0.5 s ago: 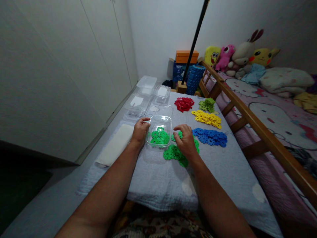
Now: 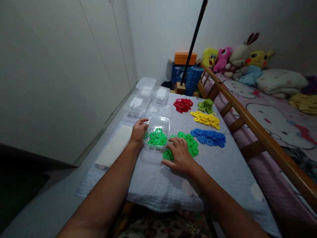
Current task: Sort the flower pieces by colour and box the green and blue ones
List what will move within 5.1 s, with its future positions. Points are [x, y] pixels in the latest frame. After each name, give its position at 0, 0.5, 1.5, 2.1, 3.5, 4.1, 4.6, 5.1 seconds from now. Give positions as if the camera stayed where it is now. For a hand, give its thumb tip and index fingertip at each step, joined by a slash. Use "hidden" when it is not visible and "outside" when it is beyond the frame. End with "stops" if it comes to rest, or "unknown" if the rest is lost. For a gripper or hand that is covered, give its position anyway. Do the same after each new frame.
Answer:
green flower piece: hidden [167, 150] [169, 131] [160, 135] hidden hidden hidden hidden
green flower piece: hidden hidden hidden hidden [175, 138] [173, 137] [166, 132] hidden
right hand: [161, 161]/[164, 148] [163, 154]/[164, 147] [169, 134]/[168, 132] [162, 138]/[162, 137] [175, 138]/[173, 136] [177, 135]/[176, 136] [170, 133]/[169, 134] [167, 133]/[165, 132]

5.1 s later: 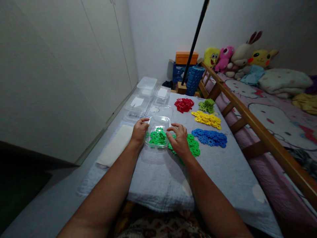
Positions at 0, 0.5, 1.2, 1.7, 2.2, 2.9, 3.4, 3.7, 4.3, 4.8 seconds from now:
green flower piece: hidden hidden hidden hidden [174, 139] [174, 139] [162, 132] hidden hidden hidden
right hand: [168, 133]/[166, 131] [172, 142]/[171, 138] [170, 141]/[170, 137] [172, 138]/[171, 137] [176, 139]/[174, 138] [175, 137]/[175, 138] [167, 131]/[166, 133] [169, 132]/[165, 130] [169, 149]/[170, 144] [175, 141]/[174, 140]

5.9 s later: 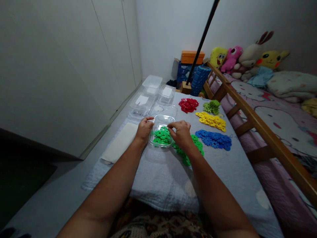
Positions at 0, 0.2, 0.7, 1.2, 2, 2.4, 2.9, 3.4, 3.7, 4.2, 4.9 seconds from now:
green flower piece: hidden hidden [177, 142] [179, 128] hidden hidden hidden hidden hidden hidden hidden
green flower piece: hidden hidden hidden hidden hidden hidden [181, 145] [180, 136] [165, 129] hidden hidden
right hand: [169, 129]/[166, 128] [179, 131]/[176, 129] [176, 145]/[175, 141] [183, 129]/[182, 130] [166, 129]/[164, 131] [184, 136]/[181, 135] [179, 148]/[178, 143] [182, 134]/[181, 135] [168, 129]/[166, 130] [172, 130]/[170, 130] [183, 145]/[185, 137]

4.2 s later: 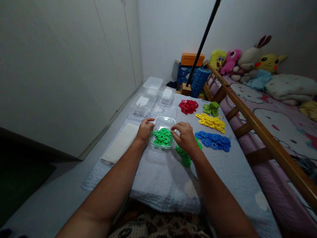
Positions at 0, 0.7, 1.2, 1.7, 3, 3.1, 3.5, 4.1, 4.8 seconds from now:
right hand: [172, 131]/[170, 131] [183, 146]/[184, 138] [186, 143]/[189, 135] [187, 142]/[184, 139] [170, 130]/[167, 128] [178, 128]/[175, 125] [178, 137]/[179, 132] [182, 132]/[181, 132] [167, 139]/[165, 140]

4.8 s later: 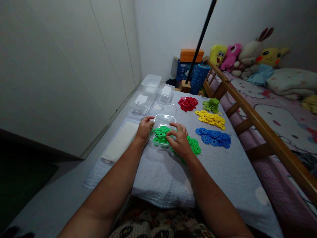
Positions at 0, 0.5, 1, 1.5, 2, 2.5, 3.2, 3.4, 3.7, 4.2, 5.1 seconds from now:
green flower piece: hidden [179, 133] [179, 133] [181, 127] [169, 132] hidden hidden hidden hidden hidden hidden
right hand: [167, 137]/[165, 138] [184, 130]/[182, 128] [179, 134]/[180, 131] [184, 127]/[184, 128] [173, 131]/[171, 131] [178, 129]/[175, 129] [189, 142]/[186, 137] [189, 141]/[187, 138] [191, 132]/[191, 132] [172, 135]/[171, 135] [184, 136]/[182, 133]

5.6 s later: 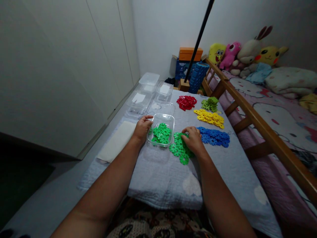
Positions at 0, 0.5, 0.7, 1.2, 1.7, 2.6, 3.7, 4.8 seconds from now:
green flower piece: [185, 135] [180, 127] [170, 132] hidden hidden hidden hidden hidden
green flower piece: hidden hidden hidden [178, 134] [178, 134] [165, 133] hidden hidden
right hand: [183, 136]/[181, 133] [184, 129]/[184, 129] [176, 132]/[175, 134] [182, 129]/[179, 128] [177, 135]/[178, 132] [169, 134]/[169, 135] [168, 157]/[169, 142] [177, 136]/[174, 137]

